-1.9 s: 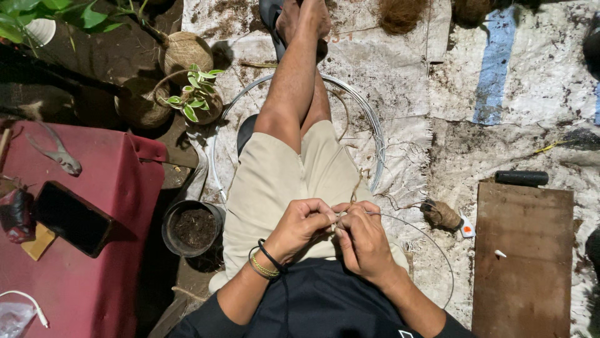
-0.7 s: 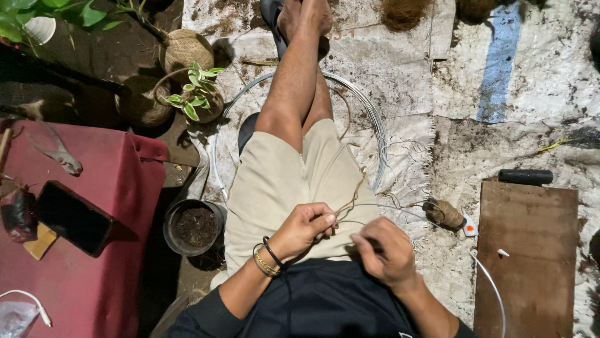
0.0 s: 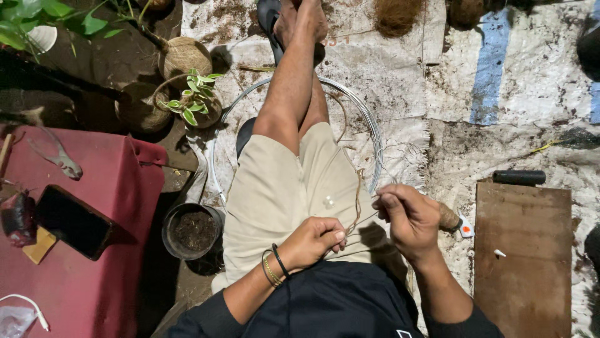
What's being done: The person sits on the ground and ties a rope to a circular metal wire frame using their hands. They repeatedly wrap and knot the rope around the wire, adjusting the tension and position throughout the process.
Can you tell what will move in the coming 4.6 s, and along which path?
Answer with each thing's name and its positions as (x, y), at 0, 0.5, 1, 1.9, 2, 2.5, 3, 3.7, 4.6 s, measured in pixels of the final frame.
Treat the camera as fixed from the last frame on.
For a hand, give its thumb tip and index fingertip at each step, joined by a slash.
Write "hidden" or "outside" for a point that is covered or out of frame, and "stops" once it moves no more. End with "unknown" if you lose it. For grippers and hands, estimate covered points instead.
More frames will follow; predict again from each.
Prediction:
thin curved metal wire: (377, 208) (381, 196) (379, 201) (390, 188) (389, 189) (397, 195) (391, 192) stops
brown jute rope: (357, 210) (362, 221) (358, 211) (347, 191) (345, 192) (347, 195) (343, 198) (345, 197) (348, 196)
left hand: (343, 235)/(344, 243) (350, 242)/(350, 256) (338, 234)/(336, 247) (328, 201)/(329, 212) (329, 202)/(331, 211) (333, 205)/(335, 198) (330, 202)/(338, 199) (331, 206)/(337, 203) (329, 207)/(336, 208)
right hand: (387, 193)/(382, 191) (382, 167)/(377, 172) (394, 172)/(390, 174) (352, 207)/(353, 205) (348, 209)/(351, 203) (343, 208)/(357, 201) (338, 211)/(354, 209) (336, 211)/(352, 206) (334, 216)/(348, 205)

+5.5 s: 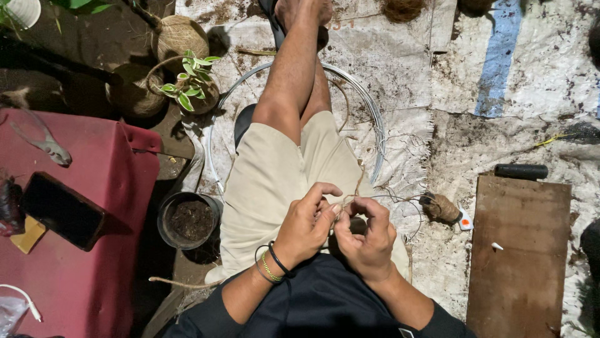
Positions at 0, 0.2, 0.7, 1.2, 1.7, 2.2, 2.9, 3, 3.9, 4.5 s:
thin curved metal wire: (396, 197) (395, 197) (393, 192) (395, 193) (401, 202) (413, 210) (405, 207) (405, 206) (410, 211) (409, 210)
left hand: (335, 207)/(337, 193) (336, 206)/(337, 194) (334, 208)/(343, 200) (334, 208)/(341, 207) (336, 209)/(340, 211) (338, 212)/(342, 214) (341, 212)/(342, 204) (341, 213)/(343, 205) (338, 218)/(343, 220) (337, 217)/(342, 219)
right hand: (341, 213)/(360, 197) (339, 215)/(361, 198) (341, 209)/(361, 201) (340, 217)/(359, 207) (347, 226)/(368, 207) (346, 219)/(364, 207) (342, 222)/(357, 207) (343, 225)/(353, 208) (347, 224)/(368, 218) (347, 223)/(369, 217)

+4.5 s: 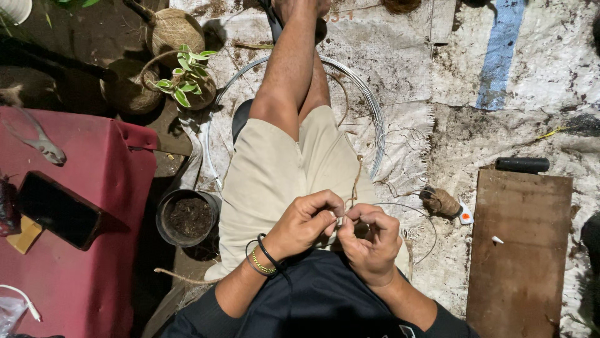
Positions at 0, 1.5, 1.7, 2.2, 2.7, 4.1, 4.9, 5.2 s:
thin curved metal wire: (407, 207) (408, 212) (407, 213) (411, 218) (412, 218) stops
left hand: (334, 214)/(340, 216) (336, 221)/(337, 219) (343, 221)/(334, 222) (341, 220)/(334, 222) (342, 225)/(337, 224) stops

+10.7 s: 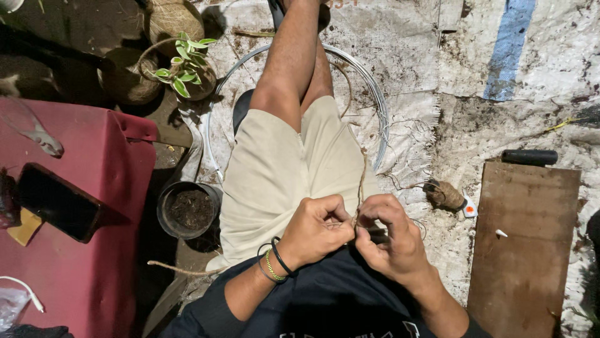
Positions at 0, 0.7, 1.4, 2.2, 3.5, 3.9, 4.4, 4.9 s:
thin curved metal wire: (419, 223) (421, 224) (419, 223) (383, 224) (380, 224) (371, 223) (377, 223) (378, 222)
brown jute rope: (359, 205) (359, 204) (359, 205) (358, 207) (363, 208) (368, 217) (372, 227) (373, 221)
right hand: (357, 226)/(369, 209) (359, 229)/(373, 213) (359, 226)/(372, 210) (380, 204)/(364, 194) (374, 205)/(369, 196) (378, 227)/(380, 216) (390, 237)/(387, 228) (389, 222)/(389, 214)

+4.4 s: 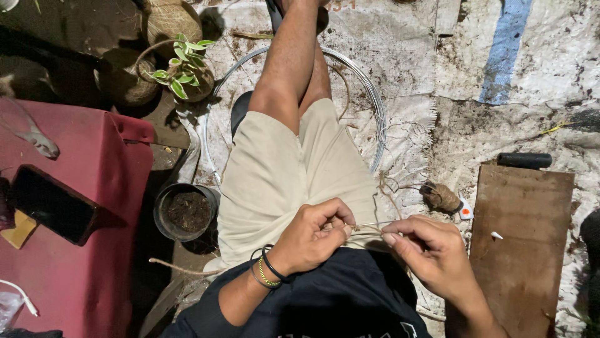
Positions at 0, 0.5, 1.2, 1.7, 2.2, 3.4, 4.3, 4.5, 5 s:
thin curved metal wire: (377, 224) (378, 224) (401, 207) (410, 219) (396, 214) (398, 207) (405, 221) (411, 223) (416, 225)
brown jute rope: (371, 229) (373, 223) (362, 236) (358, 238) (356, 231) (352, 222) (358, 229) (359, 231) (358, 236)
left hand: (348, 230)/(347, 229) (356, 230)/(349, 228) (351, 218)/(348, 216) (341, 222)/(348, 222) (347, 221)/(345, 224) (346, 217)/(345, 216) (353, 226)/(351, 223) (353, 228)/(354, 219) (357, 221)/(361, 230)
right hand: (389, 239)/(386, 229) (389, 224)/(389, 216) (371, 252)/(370, 244) (364, 253)/(366, 246) (359, 245)/(360, 227) (366, 235)/(357, 228) (374, 240)/(362, 232) (374, 240)/(364, 235) (375, 245)/(365, 240)

